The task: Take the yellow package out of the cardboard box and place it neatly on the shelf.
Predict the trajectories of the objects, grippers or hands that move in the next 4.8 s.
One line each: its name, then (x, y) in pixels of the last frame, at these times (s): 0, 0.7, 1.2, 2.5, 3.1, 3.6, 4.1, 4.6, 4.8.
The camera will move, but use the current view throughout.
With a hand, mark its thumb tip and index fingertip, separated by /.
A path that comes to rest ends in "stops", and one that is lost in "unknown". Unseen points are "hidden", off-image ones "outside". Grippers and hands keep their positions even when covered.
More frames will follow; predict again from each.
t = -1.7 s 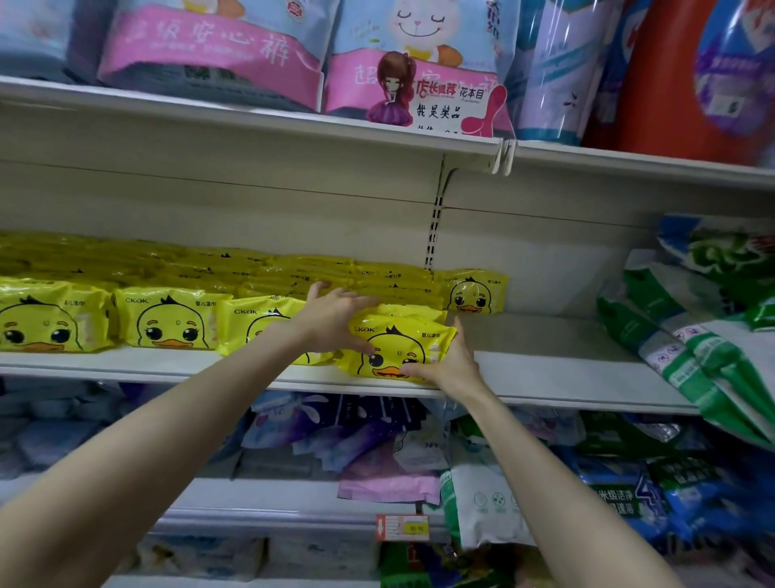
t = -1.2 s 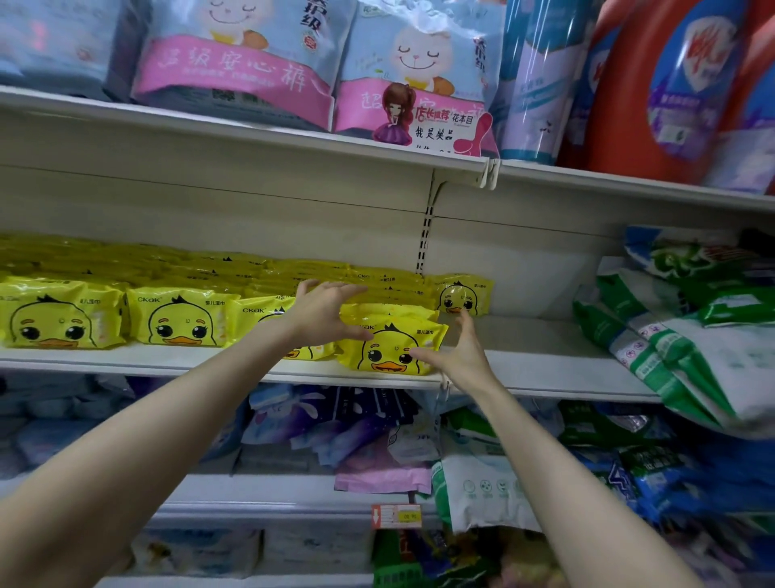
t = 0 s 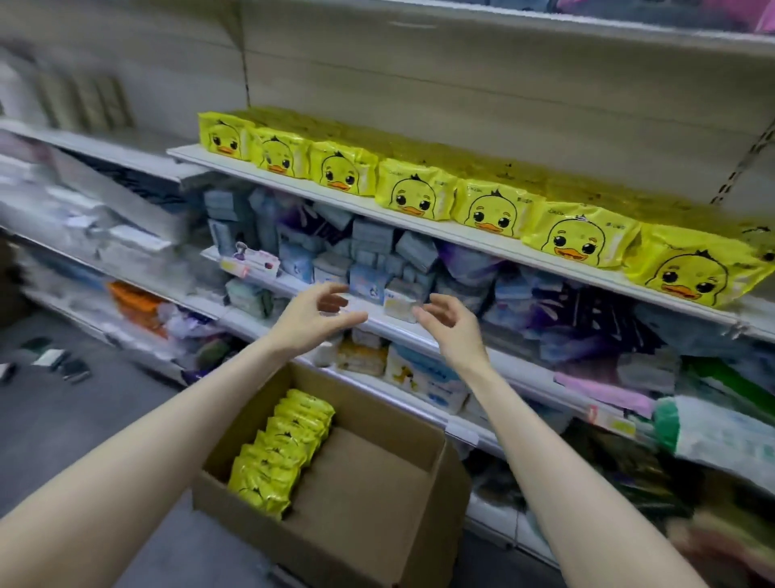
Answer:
yellow duck wipes pack: (258, 491) (258, 491) (258, 491) (307, 445) (498, 423) outside outside outside outside
yellow duck wipes pack: (266, 473) (266, 473) (266, 473) (297, 423) (468, 372) (716, 363) outside outside outside
left hand: (372, 315)/(352, 287) (266, 405)/(258, 401) (259, 455)/(247, 450) (293, 412)/(286, 415) (454, 355)/(443, 356) (705, 334)/(691, 339) outside outside outside
right hand: (413, 307)/(426, 294) (295, 406)/(305, 400) (280, 464)/(299, 472) (327, 445)/(335, 442) (529, 423)/(533, 424) outside outside outside outside

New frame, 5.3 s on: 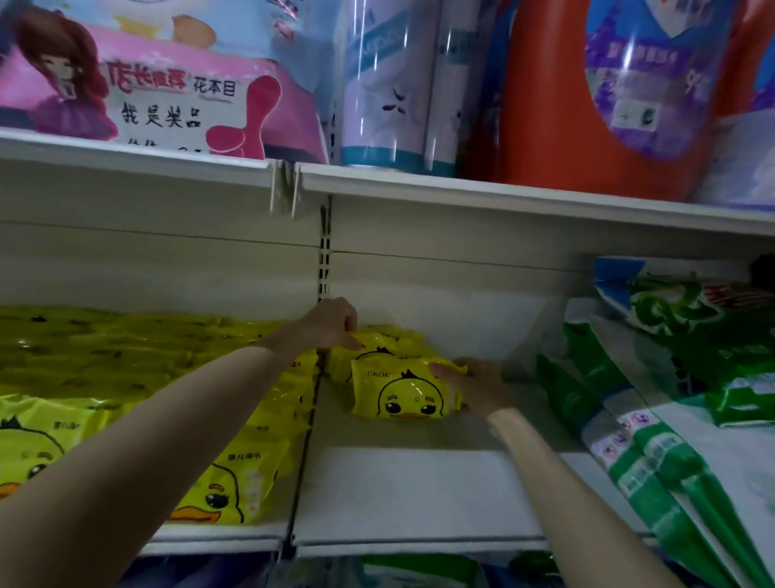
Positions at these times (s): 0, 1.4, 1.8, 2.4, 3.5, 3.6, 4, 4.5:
yellow duck wipes pack: (406, 388) (378, 373) (374, 373) (372, 379) (372, 379) (372, 379) (372, 379) hidden
left hand: (361, 345)/(352, 334) (354, 375)/(349, 344) (353, 370)/(344, 348) (352, 350)/(344, 327) outside outside unknown
right hand: (430, 366)/(441, 375) (395, 392)/(404, 358) (394, 380)/(418, 364) (405, 363)/(431, 340) outside/(7, 566) outside unknown

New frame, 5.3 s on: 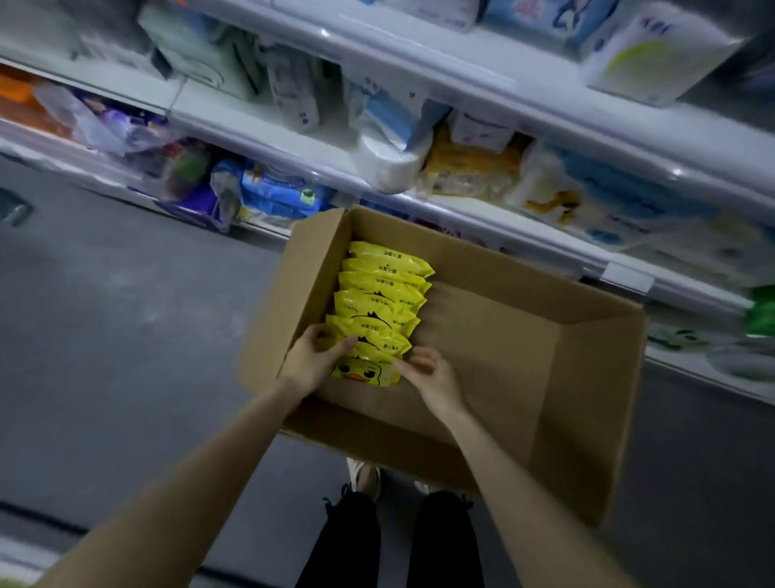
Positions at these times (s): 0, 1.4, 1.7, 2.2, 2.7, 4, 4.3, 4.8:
yellow duck wipes pack: (366, 367) (402, 382) (409, 393) (490, 393) outside hidden hidden hidden
yellow duck wipes pack: (369, 336) (395, 348) (396, 357) (464, 338) outside hidden hidden hidden
left hand: (359, 337)/(328, 322) (380, 344)/(361, 328) (381, 353)/(370, 337) (449, 331)/(428, 308) outside unknown
right hand: (393, 361)/(407, 351) (418, 383)/(429, 373) (428, 389)/(432, 380) (523, 393)/(530, 392) outside unknown

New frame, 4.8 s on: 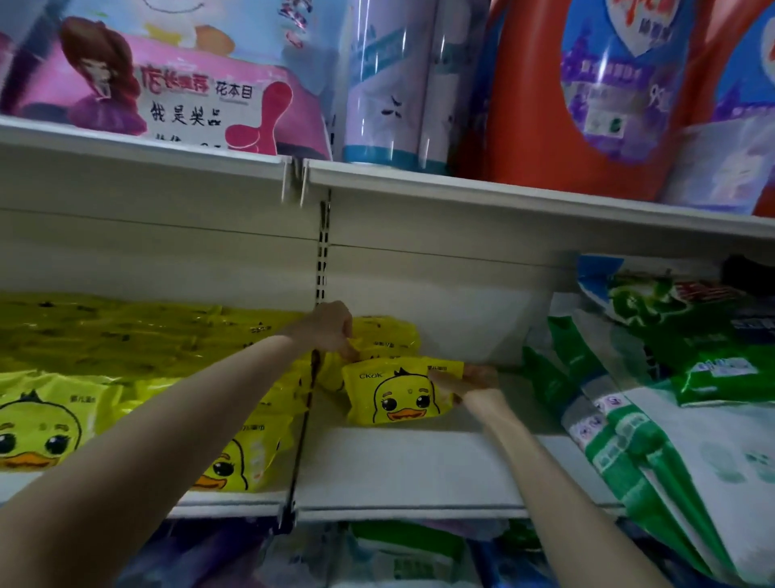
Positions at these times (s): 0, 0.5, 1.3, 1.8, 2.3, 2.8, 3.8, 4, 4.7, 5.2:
yellow duck wipes pack: (401, 390) (371, 391) (371, 391) (360, 401) stops
left hand: (359, 358)/(347, 345) (359, 333)/(325, 340) (347, 388)/(332, 359) (344, 374)/(342, 340) (232, 388)/(235, 349) outside outside outside outside outside
right hand: (433, 377)/(434, 372) (397, 370)/(403, 367) (382, 410)/(395, 377) (384, 401)/(433, 362) (318, 389)/(352, 358) outside outside outside outside outside

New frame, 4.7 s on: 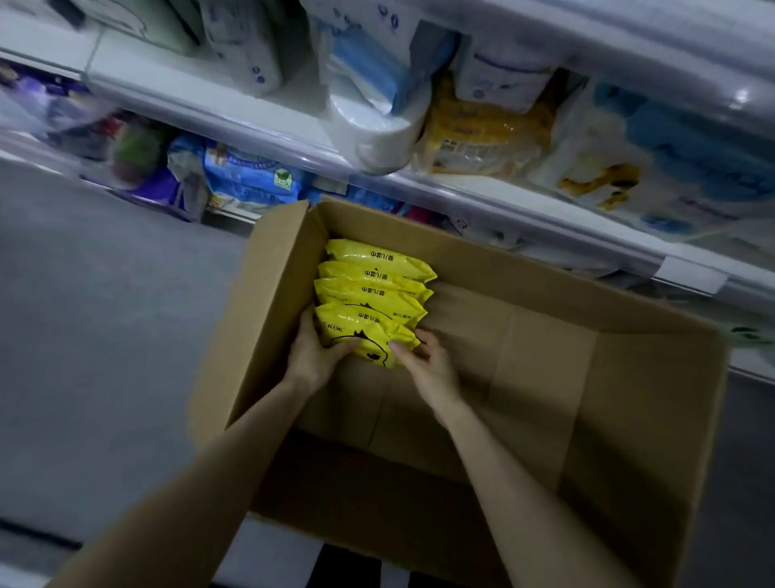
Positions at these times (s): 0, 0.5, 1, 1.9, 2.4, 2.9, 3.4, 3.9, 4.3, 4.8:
yellow duck wipes pack: (366, 335) (404, 356) (448, 370) outside hidden hidden hidden hidden hidden hidden
yellow duck wipes pack: (369, 299) (369, 299) (382, 308) (639, 343) hidden hidden hidden hidden hidden hidden
left hand: (361, 338)/(320, 302) (383, 337)/(376, 334) (374, 313)/(327, 289) (640, 376)/(627, 293) unknown
right hand: (390, 344)/(406, 329) (404, 366)/(422, 347) (456, 379)/(465, 367) outside unknown

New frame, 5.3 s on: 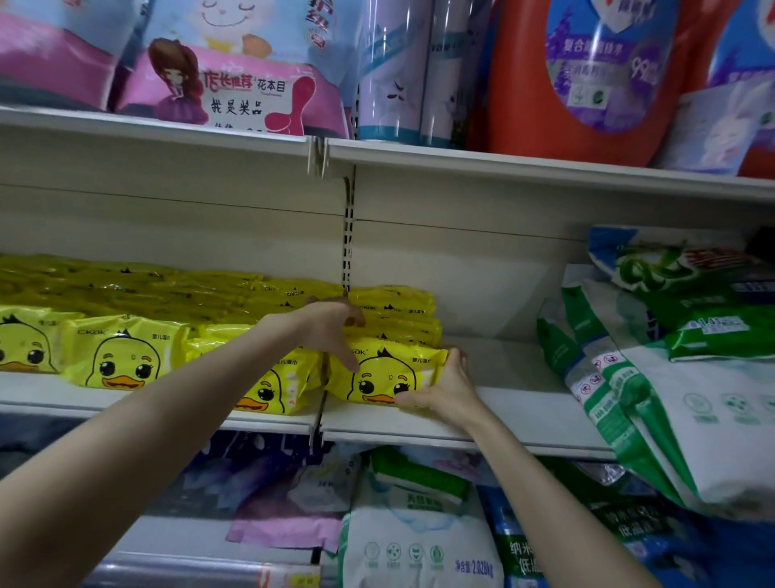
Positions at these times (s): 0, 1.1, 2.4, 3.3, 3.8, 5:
left hand: (362, 366)/(364, 316) (367, 350)/(370, 302) unknown
right hand: (390, 396)/(434, 352) (395, 377)/(451, 331) outside outside outside outside

